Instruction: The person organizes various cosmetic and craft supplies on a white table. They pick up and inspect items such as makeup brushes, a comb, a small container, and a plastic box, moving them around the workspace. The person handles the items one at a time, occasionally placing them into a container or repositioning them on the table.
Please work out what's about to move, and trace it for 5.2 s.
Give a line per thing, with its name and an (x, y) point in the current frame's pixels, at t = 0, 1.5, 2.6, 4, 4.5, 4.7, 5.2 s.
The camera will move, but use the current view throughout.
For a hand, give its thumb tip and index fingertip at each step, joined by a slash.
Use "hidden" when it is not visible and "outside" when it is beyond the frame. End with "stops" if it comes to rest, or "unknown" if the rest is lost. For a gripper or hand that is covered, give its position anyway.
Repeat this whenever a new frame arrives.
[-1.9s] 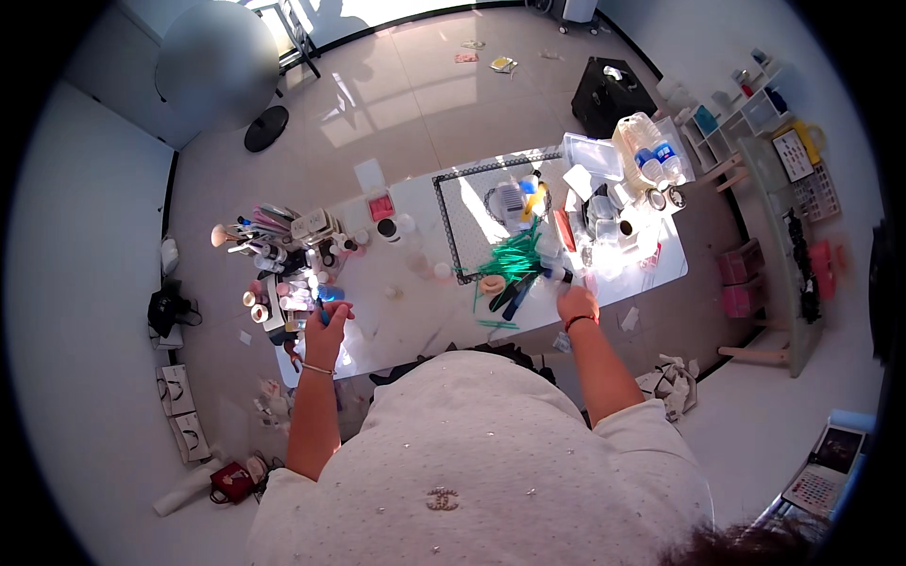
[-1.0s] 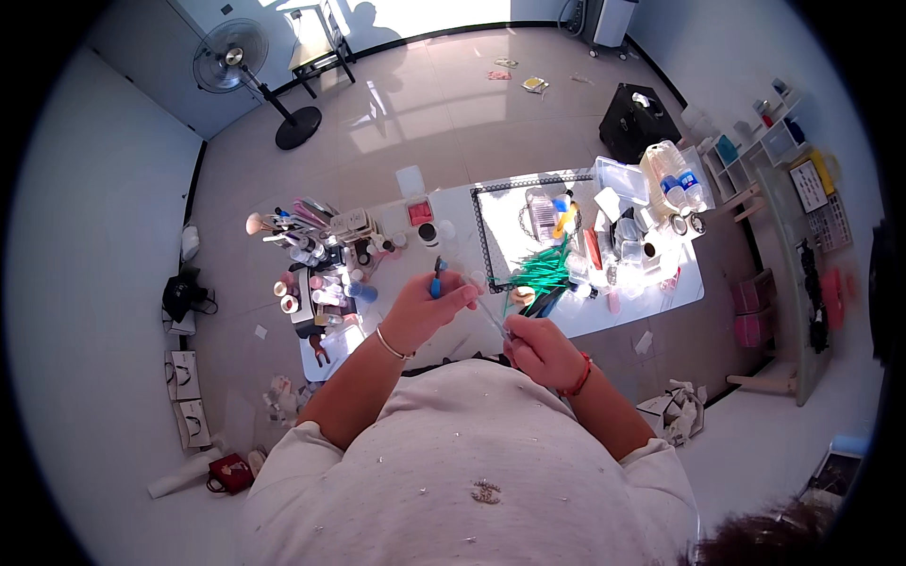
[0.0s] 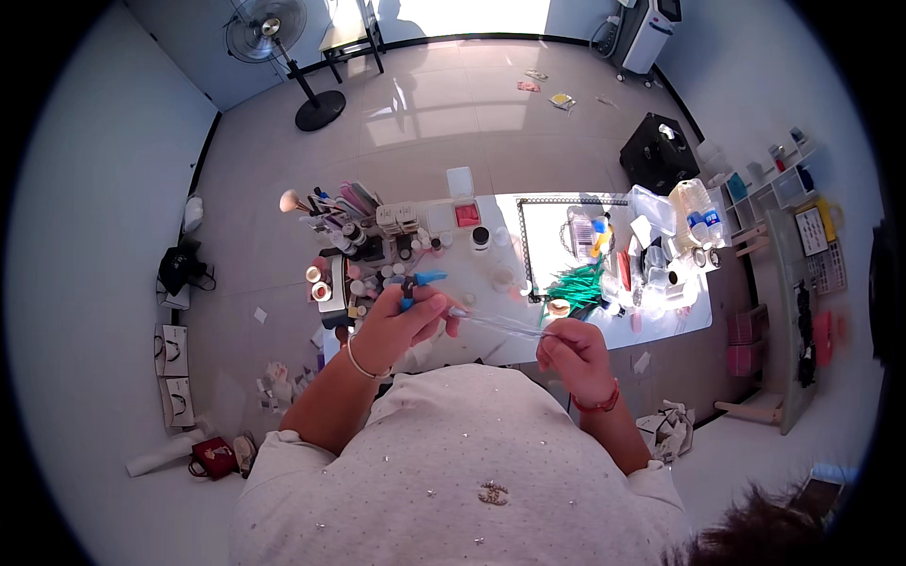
blue-handled pliers: (415, 286) (407, 285) (408, 304) (381, 301) (282, 228) (287, 198) (333, 175)
thin clear-handled nail brush: (495, 325) (487, 330) (462, 319) (391, 283) (306, 224) (311, 197) hidden
left hand: (443, 302)/(456, 313) (438, 298)/(443, 306) (424, 329)/(422, 318) (401, 294)/(413, 304) (297, 236)/(299, 235) (299, 207)/(295, 207) (335, 198)/(327, 192)
right hand: (548, 341)/(543, 350) (536, 357)/(525, 369) (514, 322)/(519, 322) (417, 330)/(425, 329) (441, 326)/(439, 326) (443, 330)/(441, 330) (450, 337)/(449, 335)

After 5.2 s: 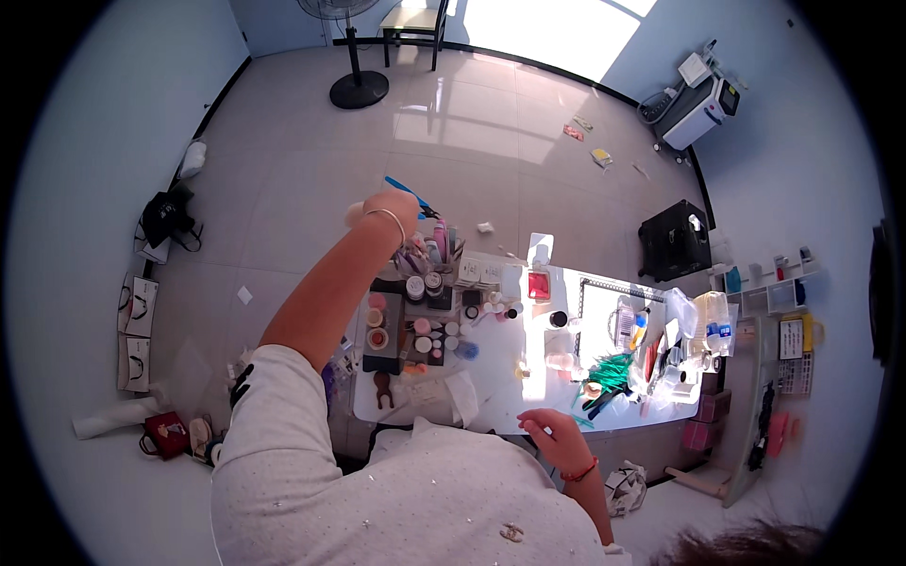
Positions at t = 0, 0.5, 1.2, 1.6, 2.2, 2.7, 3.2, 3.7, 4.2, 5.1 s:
blue-handled pliers: (412, 200) (412, 205) (399, 292) (464, 350) (478, 379) (487, 374) (502, 371) (490, 377) (529, 406) (561, 408)
small clear plastic box: hidden hidden (639, 373) (639, 373) (619, 360) (612, 361) stops
thin green stick: hidden hidden (582, 420) (582, 420) (582, 420) (582, 420) (576, 423) (566, 401) (585, 396) hidden
left hand: (409, 228)/(398, 217) (411, 230)/(402, 221) (400, 268)/(400, 244) (452, 328)/(455, 310) (464, 355)/(463, 335) (472, 350)/(475, 336) (490, 347)/(488, 333) (476, 354)/(480, 342) (528, 413)/(508, 416) (546, 411)/(552, 399)
right hand: (529, 424)/(524, 419) (550, 428)/(545, 421) (626, 410)/(638, 398) (625, 390)/(631, 369) (608, 369)/(620, 351) (621, 397)/(628, 386) (581, 429)/(583, 426) (569, 410)/(569, 410) (582, 408)/(584, 403) (589, 418)/(589, 405)

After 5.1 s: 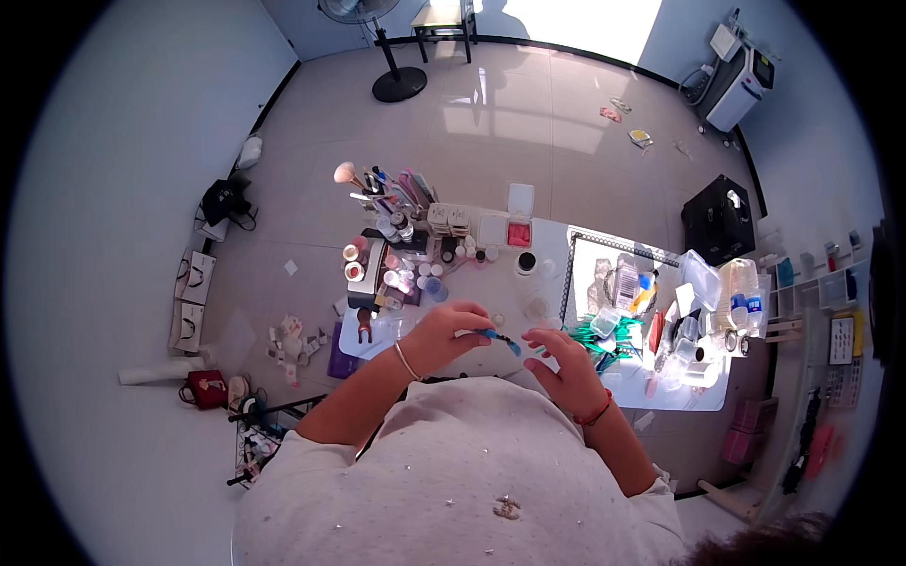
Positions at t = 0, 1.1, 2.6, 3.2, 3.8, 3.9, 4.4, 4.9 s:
blue-handled pliers: (493, 337) (349, 197) (357, 207) stops
clear tube of blue swabs: (436, 289) (436, 289) (436, 289) (436, 289) (436, 289) (436, 289) (435, 287) (451, 255)
left hand: (482, 342)/(488, 329) (347, 205)/(347, 204) (366, 264)/(367, 252) (429, 355)/(441, 348) (437, 348)/(447, 339) (436, 345)/(445, 334) (439, 295)/(435, 276) (422, 258)/(428, 269)
right hand: (534, 360)/(533, 342) (569, 382)/(567, 379) (590, 383)/(593, 381) (598, 392)/(598, 383) (601, 377)/(603, 376) (602, 377)/(604, 377) (627, 384)/(619, 373) outside

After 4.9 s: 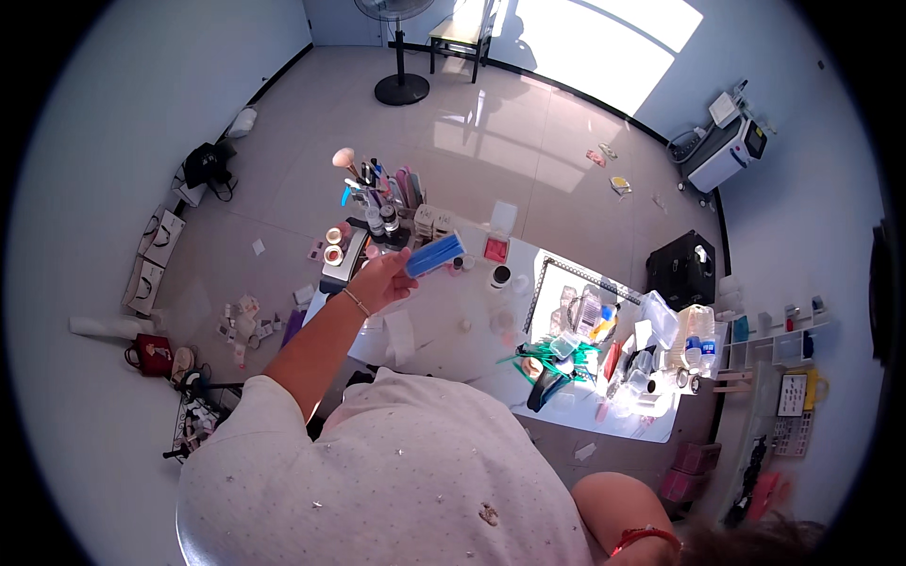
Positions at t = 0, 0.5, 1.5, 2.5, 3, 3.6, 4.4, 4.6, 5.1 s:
clear tube of blue swabs: (433, 255) (420, 252) (471, 336) (435, 340) (425, 341) (424, 347) (439, 342) (437, 340) (433, 335)
left hand: (406, 251)/(409, 264) (428, 278)/(433, 249) (474, 366)/(486, 324) (446, 346)/(445, 341) (438, 348)/(435, 341) (438, 354)/(436, 347) (460, 352)/(453, 326) (456, 349)/(449, 323) (444, 347)/(450, 334)
right hand: outside outside (489, 341)/(498, 326) (529, 361)/(528, 353) (587, 384)/(591, 375) (594, 376)/(594, 376) (503, 394)/(493, 374) (483, 396)/(477, 369) (478, 392)/(475, 328)

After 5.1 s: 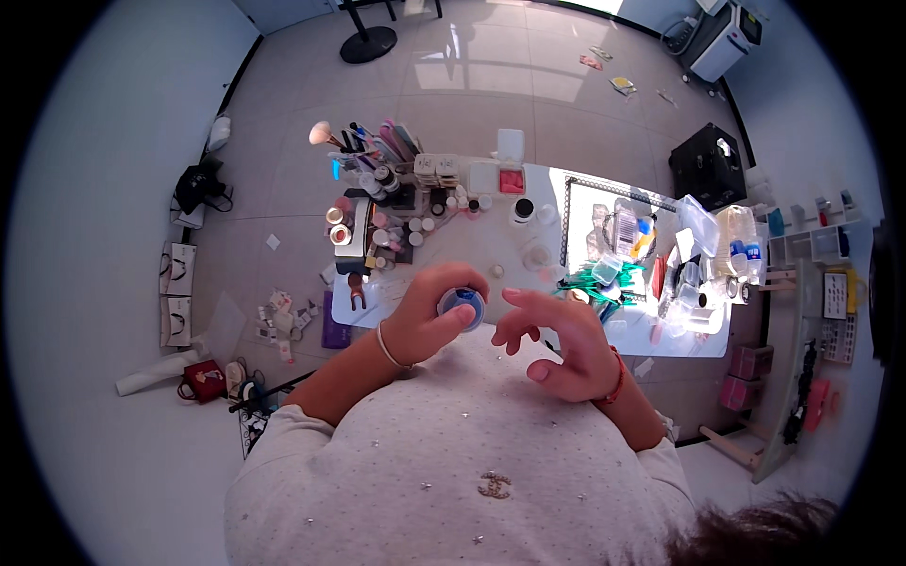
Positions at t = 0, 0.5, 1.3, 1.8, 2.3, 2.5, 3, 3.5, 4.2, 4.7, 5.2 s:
clear tube of blue swabs: (460, 307) (487, 339) (421, 273) (443, 255) (437, 252) stops
black comb: (589, 320) (589, 320) (589, 320) (589, 320) (589, 320) (589, 320) (590, 311) (597, 325) (590, 316) (579, 319) (580, 280)
brown two-pronged massage tool: (357, 290) (357, 290) (357, 290) (357, 290) (357, 290) (357, 290) (357, 290) (357, 290) (355, 290) (390, 294) (399, 291)
left hand: (476, 318)/(480, 299) (502, 365)/(509, 325) (421, 287)/(418, 258) (438, 263)/(442, 251) (439, 262)/(445, 251) (439, 264)/(442, 249) (440, 284)/(441, 265) (433, 325)/(422, 321) (361, 298)/(350, 297) (381, 301)/(384, 296) (392, 296)/(387, 285)
right hand: (523, 367)/(505, 297) (502, 328)/(501, 288) (565, 290)/(560, 274) (611, 312)/(610, 312) (601, 344)/(604, 345) (586, 333)/(593, 334) (580, 320)/(597, 316) (598, 325)/(604, 331) (592, 321)/(598, 325) (582, 327)/(588, 328) (579, 295)/(587, 298)

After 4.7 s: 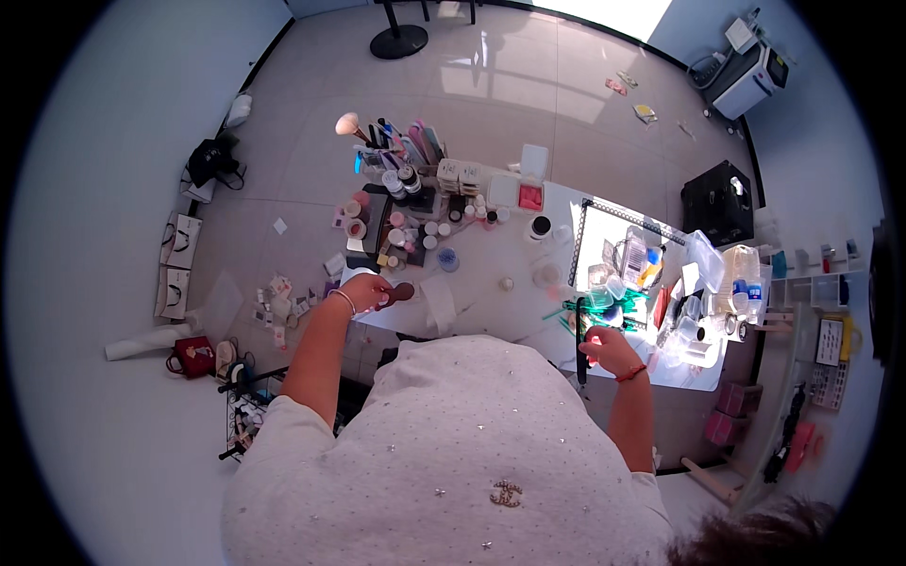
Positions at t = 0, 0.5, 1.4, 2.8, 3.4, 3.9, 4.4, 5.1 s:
black comb: (582, 340) (590, 302) (368, 305) (358, 291) stops
blue comb: (600, 346) (600, 346) (600, 346) (600, 346) (604, 341) (602, 356) (529, 289) (352, 301)
left hand: (386, 300)/(390, 295) (398, 296)/(394, 284) (354, 324)/(358, 316) (359, 318)/(347, 308) (360, 312)/(348, 303) (360, 316)/(347, 314) (484, 305)/(499, 293) (355, 313)/(357, 309)
right hand: (582, 347)/(588, 349) (585, 316)/(592, 320) (578, 329)/(575, 327) (585, 366)/(580, 378) (586, 354)/(596, 362) (595, 362)/(596, 369) (538, 319)/(535, 310) (566, 384)/(568, 386)

